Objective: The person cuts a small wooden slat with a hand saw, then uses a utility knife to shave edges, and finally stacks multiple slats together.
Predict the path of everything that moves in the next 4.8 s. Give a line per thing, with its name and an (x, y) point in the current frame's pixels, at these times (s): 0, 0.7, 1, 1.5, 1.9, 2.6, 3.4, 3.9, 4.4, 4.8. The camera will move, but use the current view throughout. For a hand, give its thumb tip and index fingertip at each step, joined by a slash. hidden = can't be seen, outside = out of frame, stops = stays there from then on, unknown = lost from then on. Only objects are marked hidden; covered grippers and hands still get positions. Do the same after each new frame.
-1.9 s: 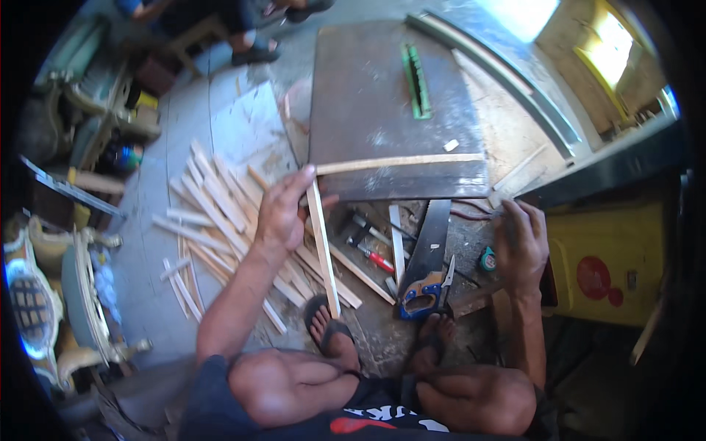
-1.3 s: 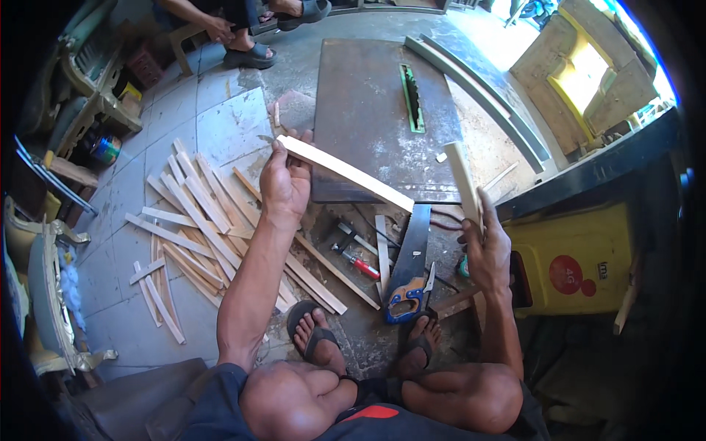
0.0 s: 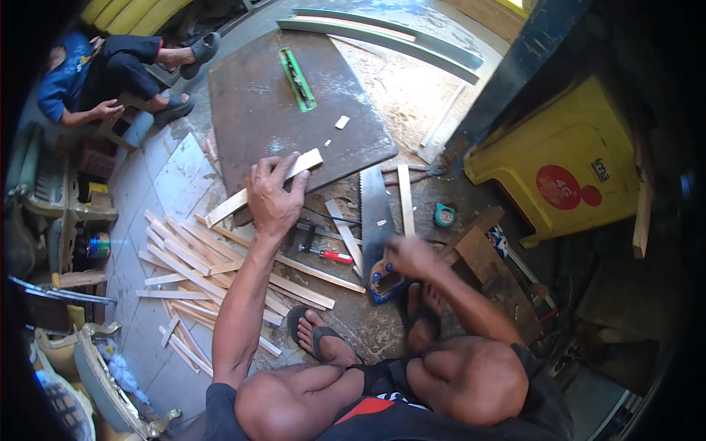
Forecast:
wooden slat with notched end: (265, 187) (253, 184) (257, 177) (319, 146) (278, 148) (319, 146) (318, 144) (323, 139) (323, 139) (325, 145)
hand saw with blue handle: (378, 234) (386, 238) (421, 237) (468, 229) (455, 225) (441, 250) (463, 203) (446, 207) (407, 214) (407, 214)
left hand: (305, 173)/(297, 153) (292, 162)/(281, 147) (296, 160)/(286, 144) (372, 137)/(363, 119) (326, 119)/(313, 105) (371, 124)/(359, 115) (370, 123)/(358, 113) (241, 286)/(229, 293) (228, 302)/(224, 305) (208, 356)/(204, 362)
right hand: (395, 254)/(398, 249) (406, 274)/(404, 282) (447, 274)/(446, 268) (472, 332)/(486, 322) (466, 332)/(482, 319) (452, 328)/(467, 315) (479, 282)/(488, 273) (462, 247)/(459, 226) (358, 135)/(343, 107) (361, 137)/(352, 120)

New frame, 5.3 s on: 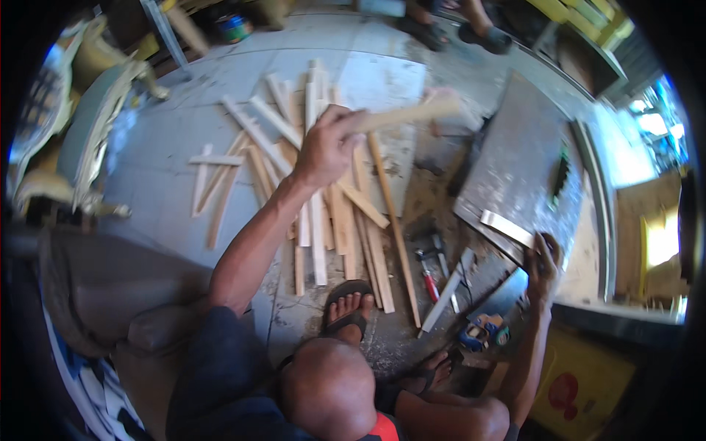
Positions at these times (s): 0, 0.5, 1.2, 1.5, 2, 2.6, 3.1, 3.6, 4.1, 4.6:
pale wooden slat: (397, 116) (541, 226) (523, 217) (519, 221) (515, 221) stops
pale wooden slat: (325, 140) (325, 140) (325, 140) (325, 140) (325, 140) (325, 140) (323, 134) (489, 151) (510, 203) (515, 209)
left hand: (355, 137)/(362, 114) (503, 204)/(514, 192) (459, 215)/(477, 174) (460, 215)/(478, 183) (460, 216)/(476, 187) (453, 201)/(459, 156) (333, 160)/(319, 155) (423, 147)/(442, 130) (475, 166)/(488, 155) (468, 222)/(488, 175)
right hand: (533, 252)/(539, 235) (539, 258)/(564, 247) (530, 251)/(549, 229) (527, 258)/(547, 237) (526, 263)/(547, 242) (534, 270)/(563, 248) (531, 298)/(543, 288) (561, 285)/(573, 274) (558, 260)/(563, 248) (541, 261)/(561, 232)

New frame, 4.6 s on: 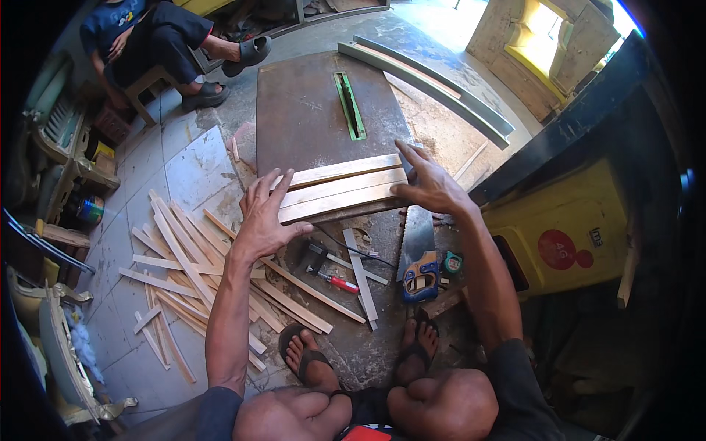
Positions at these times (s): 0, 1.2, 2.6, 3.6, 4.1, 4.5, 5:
pale wooden slat: hidden hidden hidden (191, 302) (166, 294) (174, 207) (199, 203)
left hand: (303, 222)/(286, 173) (289, 214)/(256, 188) (300, 210)/(266, 183) (197, 314)/(192, 316) (182, 308)/(180, 301) (178, 242)/(180, 222) (198, 233)/(201, 211)
right hand: (401, 187)/(399, 145) (408, 192)/(421, 149) (415, 194)/(422, 151) (439, 181)/(445, 152) (443, 180)/(446, 155) (436, 177)/(440, 156) (433, 180)/(435, 159)

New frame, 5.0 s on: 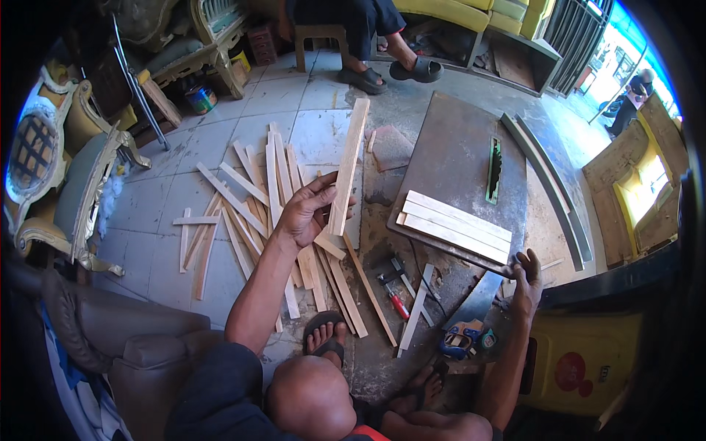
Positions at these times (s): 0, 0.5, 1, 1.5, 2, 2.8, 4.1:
pale wooden slat: (349, 165) (481, 191) (476, 207) (489, 213) (489, 210) (492, 203) (230, 240)
left hand: (333, 188)/(343, 173) (429, 190)/(436, 175) (444, 198)/(452, 191) (449, 223)/(455, 189) (437, 251)/(458, 196) (465, 255)/(477, 214) (249, 229)/(243, 232)
right hand: (520, 265)/(529, 250) (529, 221)/(528, 210) (517, 234)/(513, 220) (515, 239)/(514, 222) (484, 265)/(511, 210) (524, 226)/(529, 221) (359, 305)/(354, 296)

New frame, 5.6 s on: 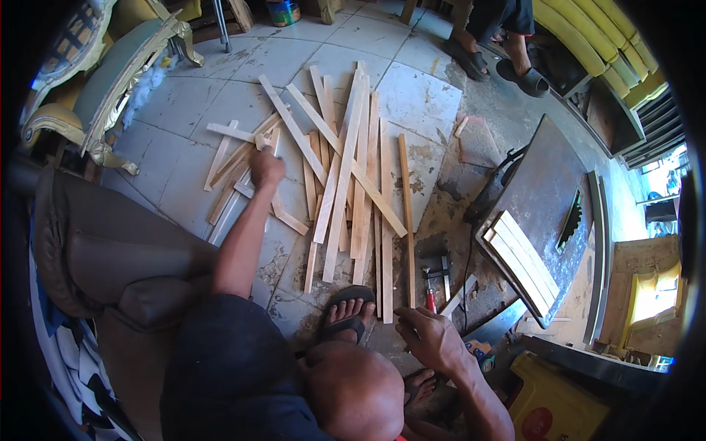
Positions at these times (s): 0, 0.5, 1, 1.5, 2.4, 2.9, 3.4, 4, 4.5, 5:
wooden slat with notched end: (515, 271) (515, 271) (515, 271) (515, 271) (515, 271) (509, 265) (503, 265) (501, 265) (499, 270) (495, 287)
pale wooden slat: (524, 263) (524, 263) (524, 263) (524, 263) (524, 263) (518, 257) (512, 257) (510, 255) (509, 261) (505, 275)
pale wooden slat: (532, 255) (532, 255) (532, 255) (532, 255) (532, 255) (526, 250) (520, 249) (518, 247) (518, 252) (512, 264)
tan wooden slat: (265, 160) (265, 179) stops
pale wooden slat: (310, 182) (275, 186) (295, 168) (523, 212) (533, 240) (541, 249) (535, 246) (532, 243) (534, 245) (526, 251)
left hand: (281, 161)/(271, 157) (301, 185)/(294, 182) (292, 165)/(299, 167) (516, 214)/(522, 202) (529, 238)/(530, 228) (505, 277)/(543, 230) (499, 276)/(533, 234) (499, 275)/(530, 237) (500, 281)/(532, 241) (499, 293)/(528, 250)
right hand: (401, 329)/(400, 313) (398, 328)/(396, 314) (404, 325)/(402, 310) (433, 316)/(431, 299) (527, 317)/(547, 305) (519, 310)/(562, 266) (523, 309)/(552, 266) (553, 265)/(577, 248) (516, 301)/(560, 266) (513, 312)/(552, 273)

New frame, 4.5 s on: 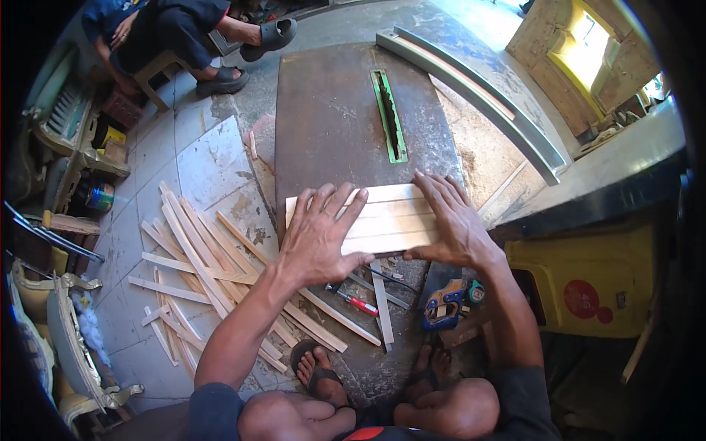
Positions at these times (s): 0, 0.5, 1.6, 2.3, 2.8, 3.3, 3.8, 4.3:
wooden slat with notched end: (364, 243) (369, 264) (389, 236) (369, 238) stops
pale wooden slat: (363, 227) (366, 245) (384, 222) (365, 224) (364, 222) (371, 219) stops
pale wooden slat: (362, 211) (363, 226) (381, 208) (362, 209) (361, 209) (369, 204) stops
pale wooden slat: (360, 195) (360, 213) (380, 163) (362, 179) (361, 193) (368, 190) stops
left hand: (367, 258)/(359, 191) (371, 274)/(359, 207) (395, 241)/(376, 192) (381, 248)/(361, 195) (372, 250)/(354, 194) (370, 250)/(353, 193) (368, 250)/(355, 194) (362, 248)/(352, 196)
right hand: (407, 253)/(421, 171) (415, 267)/(418, 189) (432, 174)/(430, 162) (411, 185)/(402, 174) (405, 194)/(394, 181) (454, 182)/(445, 165) (449, 190)/(440, 177) (465, 188)/(468, 160)

